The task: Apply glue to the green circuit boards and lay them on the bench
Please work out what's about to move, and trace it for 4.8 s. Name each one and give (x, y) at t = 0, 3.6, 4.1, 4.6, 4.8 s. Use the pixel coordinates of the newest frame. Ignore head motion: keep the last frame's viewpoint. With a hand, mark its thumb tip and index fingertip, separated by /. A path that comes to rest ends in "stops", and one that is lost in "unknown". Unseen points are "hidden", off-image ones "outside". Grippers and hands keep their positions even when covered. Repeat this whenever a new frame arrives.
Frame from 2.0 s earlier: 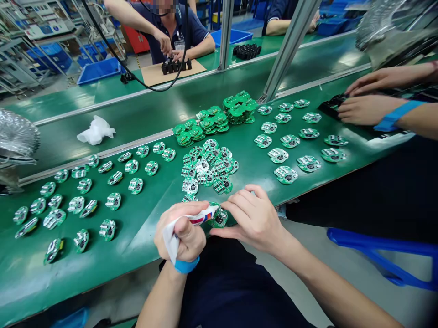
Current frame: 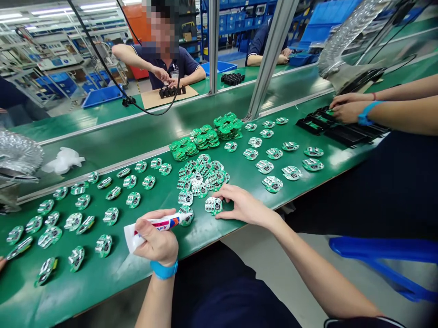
white glue tube: (156, 226) (170, 232) (163, 236) (154, 240) (151, 242)
green circuit board: (214, 205) (211, 217) (210, 218) (212, 217) (224, 189)
left hand: (139, 219)/(164, 221) (159, 228)/(179, 223) unknown
right hand: (216, 218)/(212, 201) (209, 227)/(216, 213) (208, 225)/(211, 214) (209, 224)/(214, 211) (223, 198)/(226, 186)

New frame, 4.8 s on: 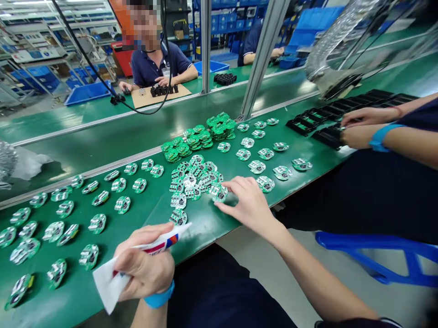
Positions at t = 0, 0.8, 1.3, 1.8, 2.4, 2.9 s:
white glue tube: (140, 255) (141, 242) (142, 241) (145, 243) stops
green circuit board: (218, 191) (234, 171) (240, 163) stops
green circuit board: (216, 178) (216, 178) (216, 178) (218, 176) (219, 175) (226, 190)
left hand: (124, 253)/(157, 244) (121, 239)/(142, 249) (122, 239)/(137, 250) (129, 236)/(149, 247) (131, 235)/(155, 242) (129, 235)/(157, 240)
right hand: (217, 200)/(221, 188) (233, 173)/(230, 158) (237, 175)/(227, 164) (214, 186)/(217, 167) (215, 183)/(217, 174) (221, 198)/(225, 186)

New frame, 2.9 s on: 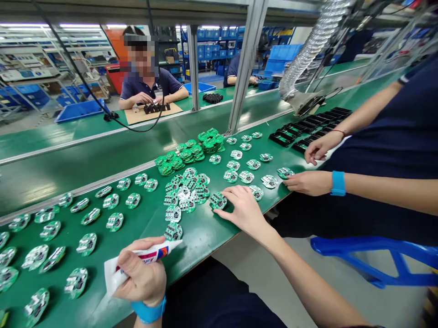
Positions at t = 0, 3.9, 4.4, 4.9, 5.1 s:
white glue tube: (142, 259) hidden hidden (119, 256) (117, 261)
green circuit board: (218, 200) (221, 195) (283, 161) stops
right hand: (214, 209)/(218, 197) (219, 202)/(225, 189) (279, 163)/(286, 159) (276, 161)/(290, 149) (241, 171)/(238, 174)

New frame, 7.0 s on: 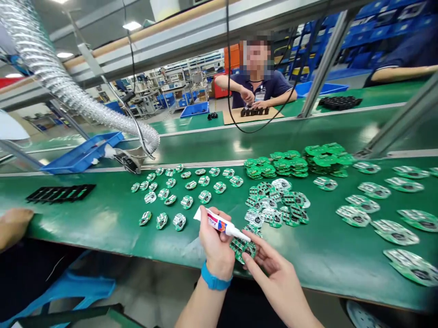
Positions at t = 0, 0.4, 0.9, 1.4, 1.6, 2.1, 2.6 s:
white glue tube: (220, 224) (214, 222) (217, 235) (227, 242) (228, 241) (232, 241) (235, 233)
green circuit board: (243, 248) (240, 247) (252, 240) (257, 241) (257, 241) (259, 241) (261, 244)
left hand: (204, 206)/(216, 214) (201, 202)/(210, 211) (201, 221)/(220, 228) (216, 235)/(228, 238) (218, 233)/(230, 237) (221, 234)/(235, 236) (225, 224)/(238, 229)
right hand: (241, 254)/(240, 233) (236, 260)/(239, 232) (251, 248)/(258, 229) (259, 247)/(261, 229) (260, 248)/(262, 231) (262, 249)/(263, 231) (263, 252)/(266, 235)

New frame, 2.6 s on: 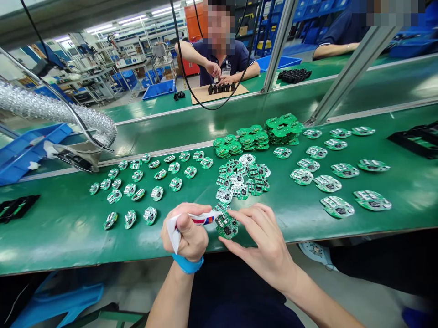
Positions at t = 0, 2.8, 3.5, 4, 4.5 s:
white glue tube: (194, 220) (169, 223) (178, 223) (197, 221) (209, 230)
green circuit board: (227, 221) (401, 178) stops
green circuit board: hidden (261, 179) (260, 185) (243, 211) (238, 215)
left hand: (180, 216)/(200, 215) (151, 211)/(172, 222) (162, 208)/(180, 219) (176, 208)/(200, 213) (198, 226)/(215, 223)
right hand: (227, 229)/(227, 214) (260, 189)/(258, 171) (260, 197)/(261, 181) (247, 221)/(243, 199) (242, 225)/(237, 204)

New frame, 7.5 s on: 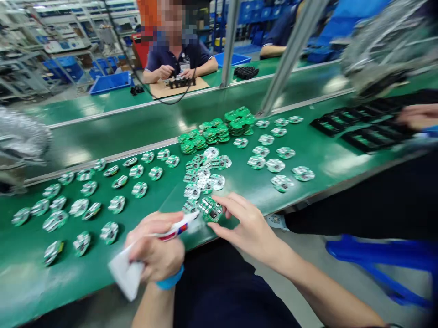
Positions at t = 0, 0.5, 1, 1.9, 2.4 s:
white glue tube: (156, 239) (147, 234) (141, 230) (167, 234) (178, 233)
green circuit board: (210, 210) (316, 147) (317, 153) stops
green circuit board: (217, 182) (217, 182) (217, 182) (212, 213) (211, 218)
right hand: (213, 220)/(207, 201) (309, 150)/(318, 142) (282, 153)/(281, 141) (207, 222)/(213, 205) (204, 229)/(212, 215)

